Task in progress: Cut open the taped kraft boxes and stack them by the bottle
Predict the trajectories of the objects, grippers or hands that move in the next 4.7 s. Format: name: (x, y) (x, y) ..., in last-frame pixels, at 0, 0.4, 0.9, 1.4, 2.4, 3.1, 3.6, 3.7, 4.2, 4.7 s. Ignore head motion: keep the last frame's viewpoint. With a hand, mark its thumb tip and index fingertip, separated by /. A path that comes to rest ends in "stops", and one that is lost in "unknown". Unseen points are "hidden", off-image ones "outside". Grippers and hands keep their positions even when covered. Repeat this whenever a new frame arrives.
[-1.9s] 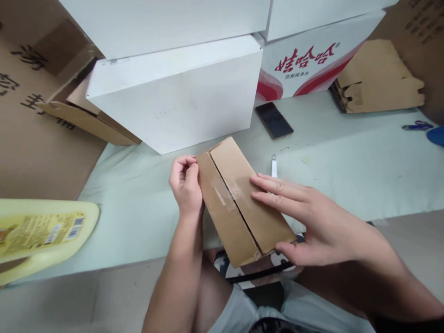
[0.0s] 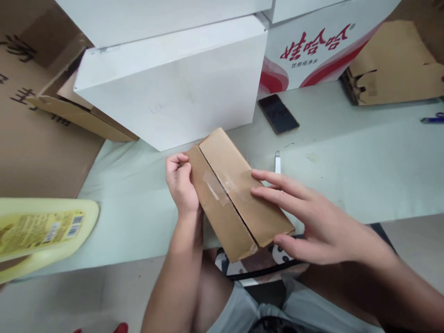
taped kraft box: (236, 194) (249, 195) (240, 196) (239, 196) (243, 196) (243, 197) (227, 195) (222, 194) (218, 191) (219, 191)
left hand: (189, 166)/(182, 163) (199, 164)/(196, 161) (193, 162)/(199, 158) (195, 161)/(199, 163) (198, 160)/(201, 163) (199, 160)/(202, 163) (185, 163)/(184, 158) (180, 165)/(177, 156) (178, 158)/(172, 149) (186, 160)/(177, 145)
right hand: (270, 237)/(247, 192) (278, 230)/(261, 193) (263, 235)/(244, 197) (262, 247)/(239, 196) (267, 241)/(242, 194) (271, 237)/(241, 194) (270, 213)/(247, 178) (267, 204)/(248, 174) (257, 191)/(248, 179) (279, 175)/(269, 169)

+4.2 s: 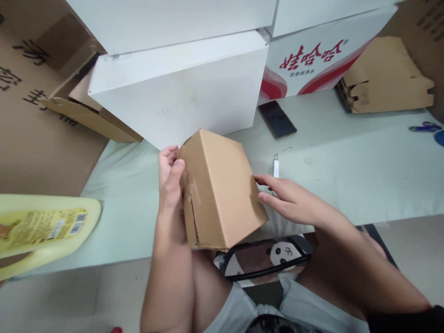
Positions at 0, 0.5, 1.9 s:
taped kraft box: (221, 191) (222, 191) (255, 196)
white utility knife: (276, 169) (275, 169) (290, 207)
left hand: (184, 158)/(177, 150) (191, 161)/(182, 147) (242, 180)/(231, 154)
right hand: (257, 191)/(248, 180) (278, 177)/(269, 171) (272, 198)/(266, 191)

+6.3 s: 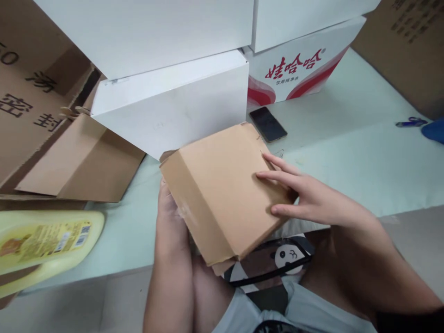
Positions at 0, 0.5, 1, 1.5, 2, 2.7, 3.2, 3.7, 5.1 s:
taped kraft box: (223, 192) (224, 199) (220, 195) (218, 166) (206, 137) (206, 146) (200, 159) (220, 139) (393, 43)
right hand: (268, 212)/(254, 177) (260, 201)/(252, 170) (264, 184)/(259, 165) (275, 191)/(280, 149) (255, 196)/(276, 136) (285, 184)/(294, 152) (280, 159)/(293, 134) (296, 154)/(298, 144) (364, 76)/(360, 81)

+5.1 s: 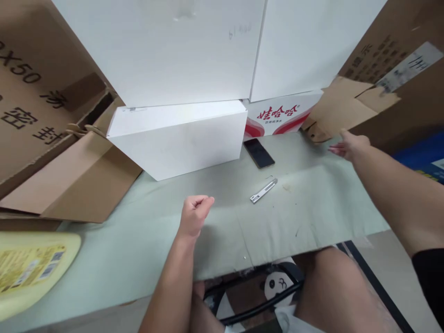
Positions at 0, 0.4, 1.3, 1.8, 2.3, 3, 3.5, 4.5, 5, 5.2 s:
taped kraft box: (343, 109) (321, 124) stops
white utility knife: (264, 191) (264, 191) (264, 191) (264, 191) (264, 191) (264, 191) (261, 195) (274, 204) (288, 214) (276, 217)
narrow kraft box with tabbed flaps: (76, 180) (76, 180) (94, 197) (225, 235) (231, 227) (227, 220) (230, 219) stops
left hand: (214, 199)/(197, 215) (179, 202)/(162, 226) unknown
right hand: (328, 128)/(326, 131) (259, 170)/(262, 178) (64, 245)/(75, 244) (241, 272)/(237, 276) (263, 265)/(260, 262) (256, 235)/(231, 219) (271, 199)/(260, 193) unknown

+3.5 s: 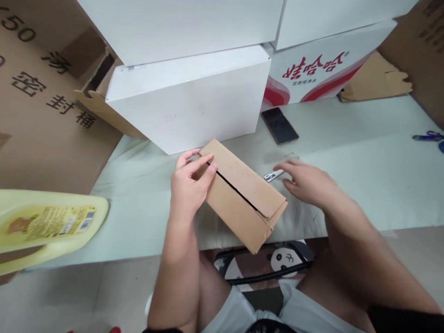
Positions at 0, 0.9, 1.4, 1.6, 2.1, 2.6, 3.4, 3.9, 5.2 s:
white utility knife: (276, 173) (291, 183) (311, 195) (293, 198) (274, 195) (289, 210) (300, 147) (284, 161) (286, 159)
left hand: (215, 164)/(212, 156) (200, 174)/(213, 157) stops

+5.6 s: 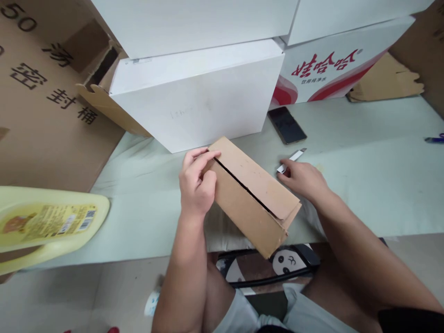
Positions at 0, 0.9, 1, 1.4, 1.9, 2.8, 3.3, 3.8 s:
white utility knife: (291, 161) (292, 160) (293, 158) (291, 159) (301, 156) stops
narrow kraft box with tabbed flaps: (251, 196) (251, 195) (251, 195) (251, 196) (248, 197) (245, 192) (238, 192) (241, 190)
open kraft box with tabbed flaps: (109, 96) (109, 96) (109, 96) (109, 96) (109, 96) (111, 91) (108, 89) (114, 110)
left hand: (208, 172)/(221, 156) (207, 172)/(220, 155) (207, 171)/(220, 155) (208, 172)/(220, 154) (206, 171)/(218, 154) (107, 121)/(99, 111) (113, 113)/(104, 102) (102, 128)/(89, 130)
right hand: (282, 174)/(280, 172) (285, 171)/(283, 165) (288, 171)/(286, 163) (281, 173)/(279, 162) (281, 182)/(272, 171) (259, 230)/(239, 215) stops

